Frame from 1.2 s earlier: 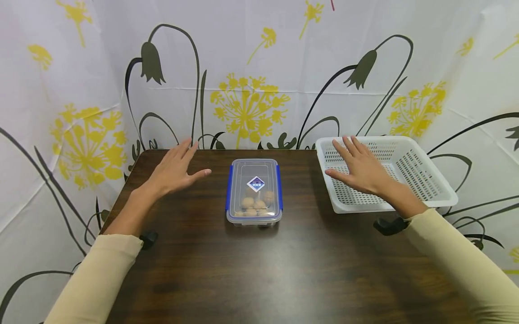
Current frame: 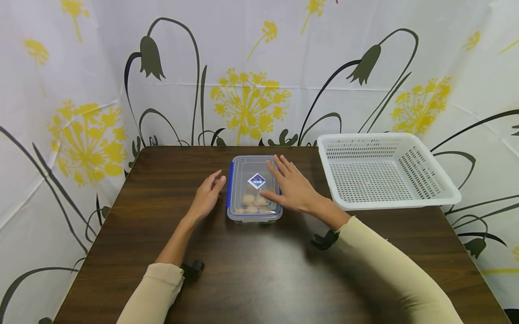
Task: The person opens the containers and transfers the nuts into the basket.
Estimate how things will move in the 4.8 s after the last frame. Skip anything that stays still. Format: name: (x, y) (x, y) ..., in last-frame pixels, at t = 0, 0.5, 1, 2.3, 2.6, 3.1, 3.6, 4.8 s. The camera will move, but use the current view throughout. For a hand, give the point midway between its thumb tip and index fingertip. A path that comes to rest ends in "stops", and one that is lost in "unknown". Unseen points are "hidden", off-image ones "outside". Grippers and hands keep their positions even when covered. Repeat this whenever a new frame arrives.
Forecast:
left hand: (213, 173) (219, 174) (221, 175) (222, 173) (223, 175) (221, 172) (239, 170) unknown

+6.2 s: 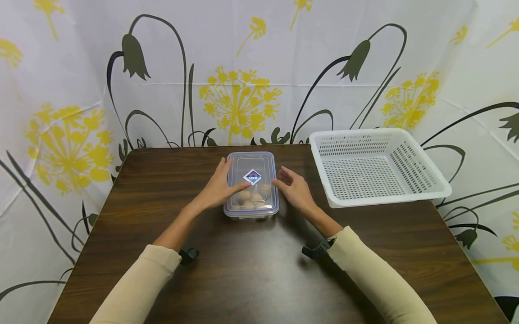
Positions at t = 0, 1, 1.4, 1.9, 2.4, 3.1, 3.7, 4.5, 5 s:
clear plastic lid with blue rim: (251, 183) (251, 182) (252, 179) (251, 176) (250, 164) (252, 148) (252, 143) (251, 148) (234, 156)
left hand: (231, 170) (223, 173) (222, 170) (219, 167) (216, 158) (212, 135) (209, 131) (212, 138) (195, 150)
right hand: (267, 173) (260, 173) (261, 170) (262, 167) (265, 156) (268, 145) (273, 138) (270, 143) (252, 153)

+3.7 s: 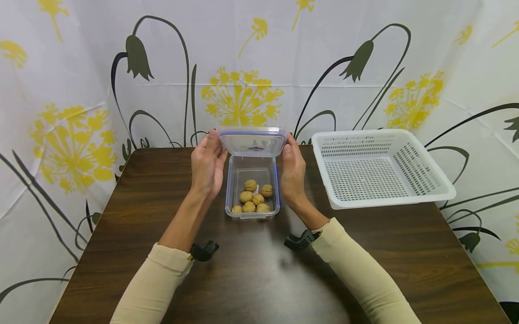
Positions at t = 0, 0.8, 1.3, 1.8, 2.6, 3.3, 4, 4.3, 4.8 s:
clear plastic lid with blue rim: (253, 143) (253, 148) (236, 156) (212, 168) (184, 184) (178, 195) stops
left hand: (211, 131) (213, 138) (197, 150) (176, 162) (156, 176) (151, 187) (151, 189) (147, 182) (165, 172)
right hand: (275, 139) (272, 144) (254, 153) (230, 164) (200, 184) (190, 198) (187, 200) (185, 200) (209, 182)

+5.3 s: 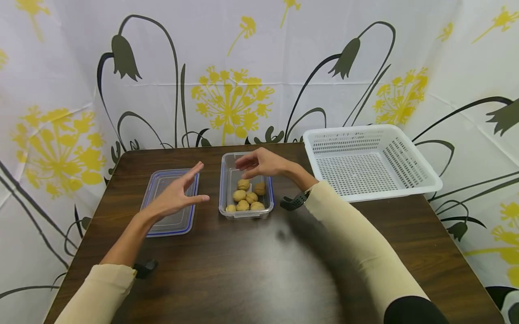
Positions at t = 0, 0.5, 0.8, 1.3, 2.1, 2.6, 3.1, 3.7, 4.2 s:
walnut: (243, 184) (243, 184) (243, 184) (243, 184) (242, 182) (244, 171) (260, 162) (292, 146) (320, 142)
left hand: (197, 179) (214, 186) (217, 189) (217, 190) unknown
right hand: (229, 171) (234, 176) (235, 181) (234, 185) (232, 182) (235, 172) (250, 163) (282, 149) (309, 144)

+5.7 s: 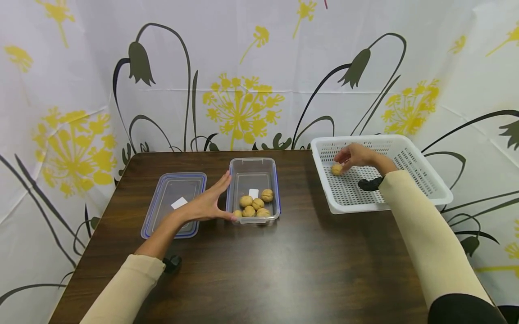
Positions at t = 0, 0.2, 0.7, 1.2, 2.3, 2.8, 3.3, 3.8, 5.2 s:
walnut: (246, 201) (246, 201) (246, 201) (246, 201) (246, 201) (246, 201) (246, 200) (253, 186) (336, 150)
right hand: (327, 167) (327, 161) (307, 153) (275, 162) (240, 196) (237, 200) (237, 199) (244, 185) (326, 152)

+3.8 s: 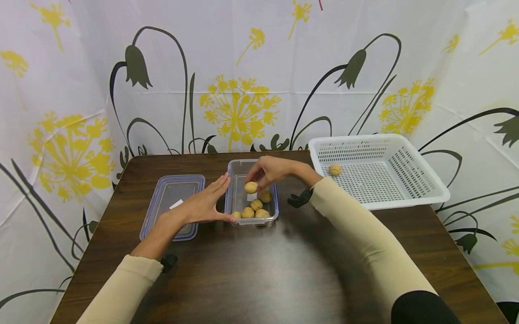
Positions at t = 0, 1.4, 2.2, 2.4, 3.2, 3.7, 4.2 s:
walnut: (251, 187) (333, 150) (347, 163) (347, 166) (349, 170) stops
right hand: (242, 187) (323, 152) (336, 164) (336, 166) (338, 162) (326, 153) (285, 167)

